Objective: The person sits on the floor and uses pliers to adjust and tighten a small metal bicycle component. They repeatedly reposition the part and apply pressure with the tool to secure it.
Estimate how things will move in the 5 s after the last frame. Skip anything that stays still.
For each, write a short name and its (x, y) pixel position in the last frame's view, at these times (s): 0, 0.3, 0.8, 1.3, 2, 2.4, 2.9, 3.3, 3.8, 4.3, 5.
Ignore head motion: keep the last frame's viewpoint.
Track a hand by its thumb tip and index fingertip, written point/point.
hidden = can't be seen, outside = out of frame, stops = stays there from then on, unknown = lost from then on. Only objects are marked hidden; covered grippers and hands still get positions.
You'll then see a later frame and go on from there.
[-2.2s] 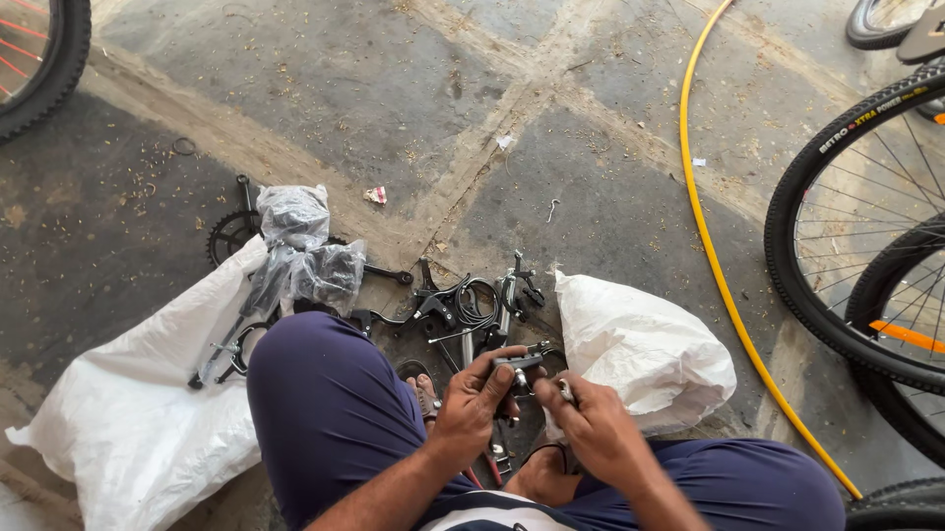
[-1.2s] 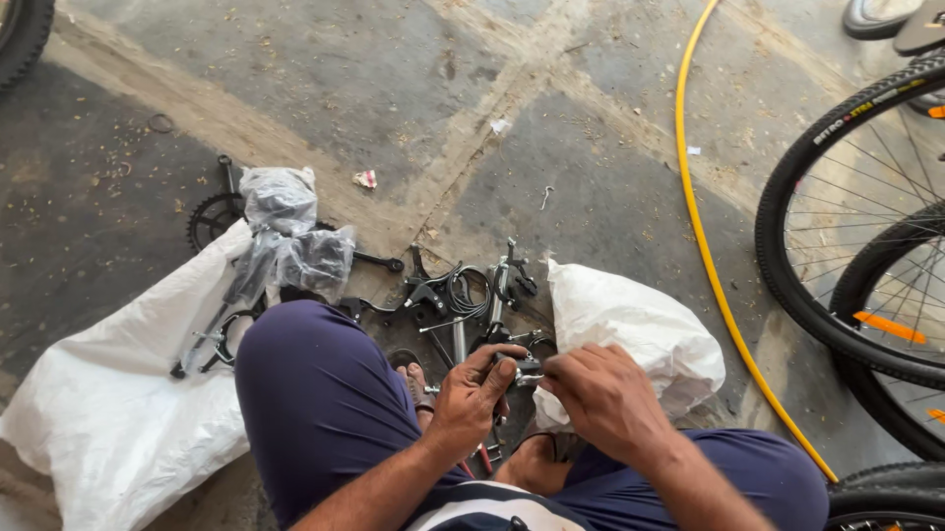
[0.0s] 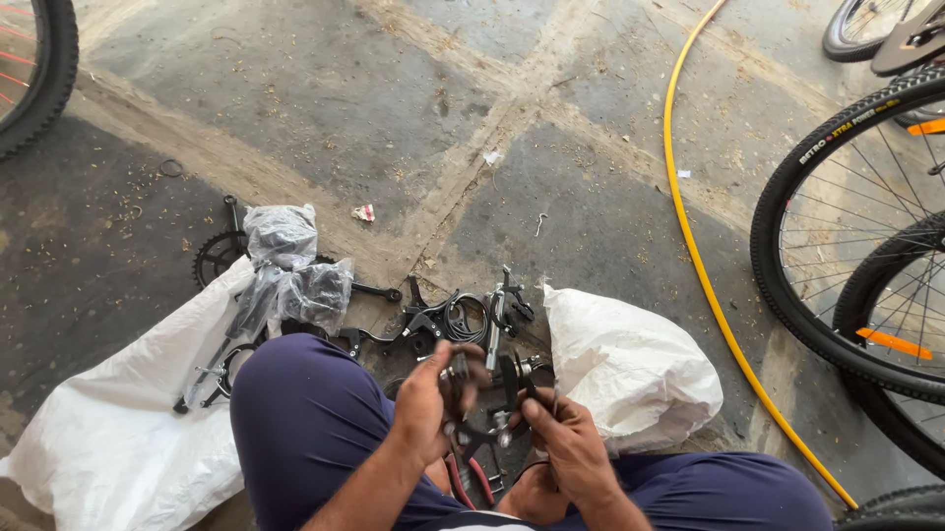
black and silver brake caliper: (487, 404) (496, 432) (472, 515) outside (480, 515) (479, 507) (459, 491) (458, 480) (456, 470) (458, 462) (460, 455)
small silver wrench: (534, 398) (531, 449) (496, 512) outside (484, 517) (512, 504) (485, 469) (499, 466) (482, 447) stops
left hand: (441, 350)/(467, 356) (465, 422)/(495, 426) (462, 482)/(473, 499) outside (480, 512)/(495, 471) (479, 509)/(494, 471) (454, 457)/(483, 448) (450, 447)/(477, 450) (459, 445)/(479, 444) (461, 445)/(479, 442) (461, 438)/(476, 435)
right hand: (529, 404)/(516, 403) (504, 455)/(498, 446) (506, 521)/(506, 511) outside (498, 525)/(489, 499) (494, 516)/(492, 475) (475, 482)/(476, 453) (496, 484)/(488, 455) (501, 472)/(499, 463) (506, 462)/(504, 455) (505, 459)/(505, 455)

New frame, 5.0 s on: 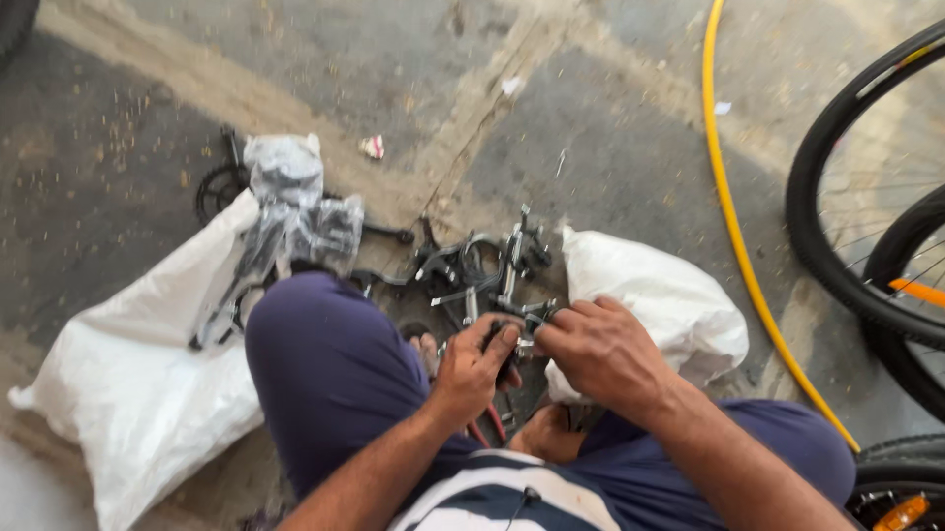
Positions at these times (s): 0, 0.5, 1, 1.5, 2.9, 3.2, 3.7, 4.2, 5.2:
black and silver brake caliper: (509, 345) (516, 347) (511, 352) (529, 331) (543, 361) (548, 370) (559, 383) (559, 388) (554, 398)
small silver wrench: (536, 339) (539, 350) (583, 354) (611, 353) (619, 348) (617, 351) (625, 369) (626, 370) (613, 377)
left hand: (512, 329)/(524, 329) (519, 340)/(528, 335) (537, 364)/(530, 361) (518, 348)/(478, 313) (540, 409)/(550, 337) (545, 422)/(551, 343) (554, 445)/(558, 355) (556, 449)/(558, 358) (552, 458)/(553, 372)
right hand: (553, 350)/(554, 346) (554, 363)/(559, 355) (573, 359)/(579, 341) (597, 336)/(568, 338) (622, 339)/(591, 303) (623, 350)/(597, 313) (635, 366)/(608, 333) (636, 372)/(608, 339) (609, 368)/(614, 364)

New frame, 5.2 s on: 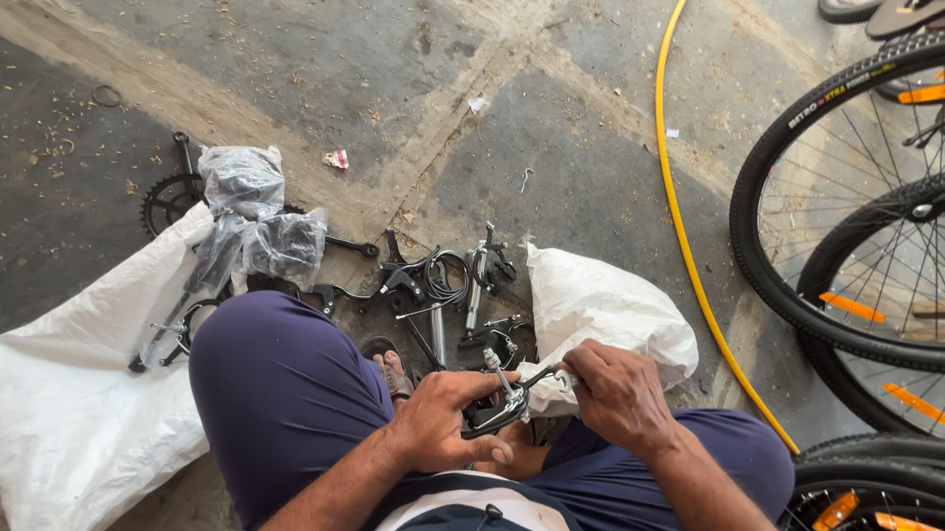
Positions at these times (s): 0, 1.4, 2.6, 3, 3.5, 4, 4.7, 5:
black and silver brake caliper: (512, 401) (496, 371) (493, 373) (498, 374) (503, 385) (510, 385) (509, 391) (502, 399)
small silver wrench: (570, 379) (531, 386) (509, 391) (535, 381) (531, 395) (559, 397) (527, 414) (544, 410)
left hand: (509, 460)/(513, 375) (486, 414)/(509, 353) (462, 402)/(509, 355) (480, 412)/(511, 355) (487, 429)/(519, 370) (492, 411)/(528, 379) (496, 425)/(509, 380) (497, 404)/(517, 401)
right hand: (566, 370)/(571, 366) (559, 395)/(543, 373) (523, 402)/(509, 412) (559, 384)/(563, 371) (548, 397)/(560, 388) (572, 396)/(584, 390) (560, 414)/(570, 407) (556, 410)/(571, 405)

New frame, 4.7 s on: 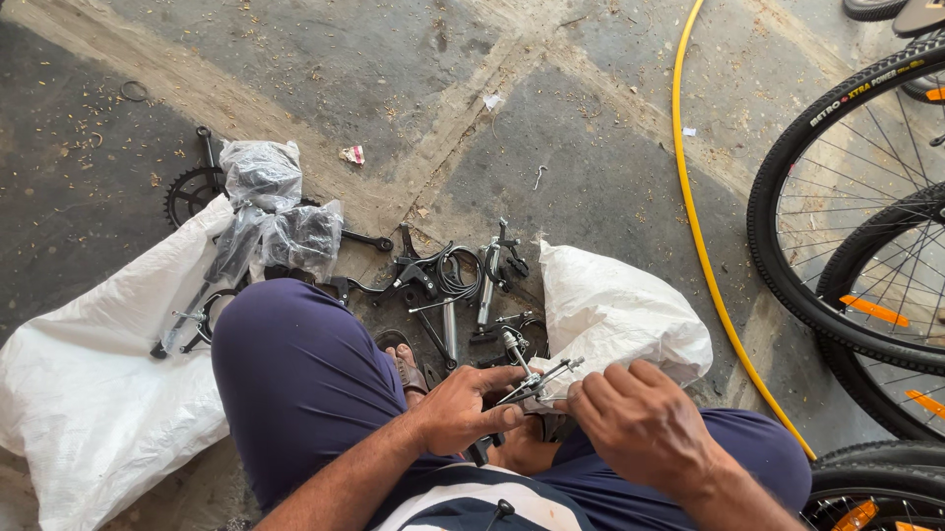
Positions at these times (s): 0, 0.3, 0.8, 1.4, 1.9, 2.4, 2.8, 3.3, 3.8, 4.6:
black and silver brake caliper: (529, 385) (521, 393) (494, 378) (460, 389) (437, 364) (447, 394) (407, 357) (394, 357) (409, 298) (423, 273)
small silver wrench: (551, 406) (568, 402) (723, 417) (703, 496) (598, 505) (598, 505) (598, 505) hidden hidden hidden
red-handled pliers: hidden hidden hidden (430, 420) (430, 420) (430, 420) (430, 420) (430, 420) (430, 420) (442, 401)
left hand: (517, 418)/(528, 375) (517, 397)/(536, 396) (479, 367)/(509, 388) (460, 412)/(470, 388) (419, 425)/(456, 347) (446, 451)/(459, 363) (396, 401)/(422, 333) (398, 393)/(415, 316) (421, 338)/(421, 271) (421, 301)/(440, 263)
right hand: (580, 408)/(590, 401) (577, 404)/(592, 400) (706, 419)/(717, 418) (683, 490)/(675, 495) (576, 495)/(578, 483) outside outside (553, 490)/(555, 479) (680, 422)/(687, 406) (423, 386)/(435, 382)

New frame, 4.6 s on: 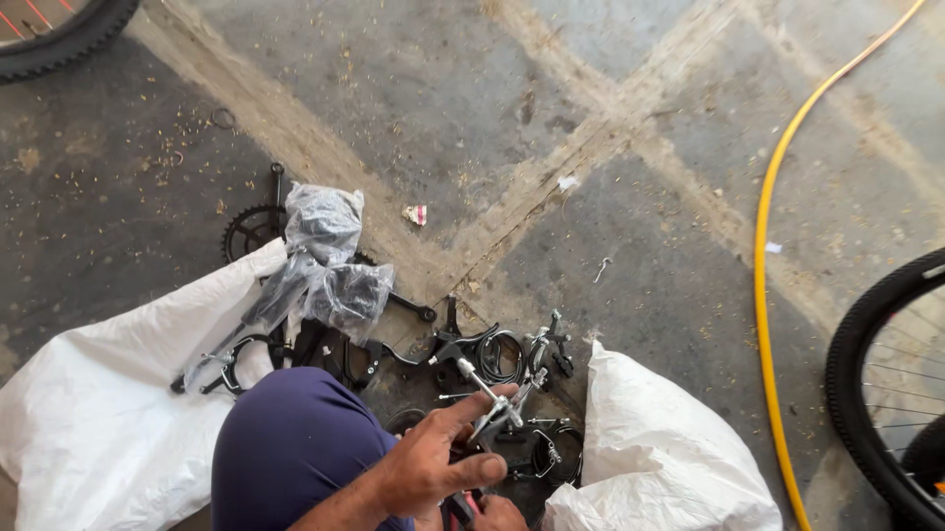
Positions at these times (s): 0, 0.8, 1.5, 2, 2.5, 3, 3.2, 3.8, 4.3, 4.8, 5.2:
black and silver brake caliper: (496, 413) (487, 526) outside outside outside outside (527, 526) outside (542, 469) (562, 528) (572, 523)
red-handled pliers: (464, 507) (578, 490) (587, 506) (584, 511) (584, 507) (578, 501) (575, 488) outside (575, 523) (591, 505) (619, 502)
left hand: (496, 466)/(511, 392) outside/(501, 477) outside/(508, 504) outside/(507, 508) outside/(525, 523) outside/(524, 496) (497, 494)/(564, 498) outside (548, 516)/(529, 446) outside outside
right hand: (451, 497)/(464, 494) outside outside/(573, 527) outside outside outside outside/(564, 519) outside outside/(561, 530) outside/(577, 524) outside/(599, 526)

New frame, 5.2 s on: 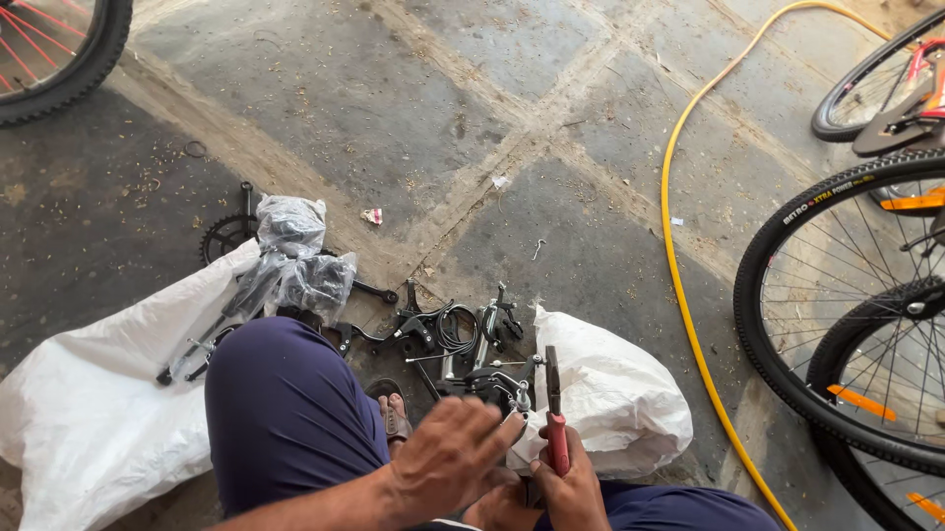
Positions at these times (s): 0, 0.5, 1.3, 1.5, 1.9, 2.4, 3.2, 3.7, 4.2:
black and silver brake caliper: (499, 392) (480, 389) (479, 431) (445, 418) (435, 407) (398, 405) (370, 398) (380, 416) (429, 414)
red-handled pliers: (555, 413) (519, 427) (524, 435) (503, 442) (462, 419) (459, 436) stops
left hand: (512, 477)/(514, 404) (479, 437)/(487, 359) (493, 466)/(485, 377) (465, 437)/(488, 388) (440, 402)/(474, 377) (407, 398)/(437, 375) (400, 362)/(415, 360) (392, 390)/(419, 372) (435, 410)/(470, 360)
right hand: (522, 452)/(532, 416) (496, 473)/(507, 430) (504, 477)/(513, 431) (486, 472)/(486, 441) (432, 441)/(463, 418) outside outside outside (620, 480)/(619, 483)

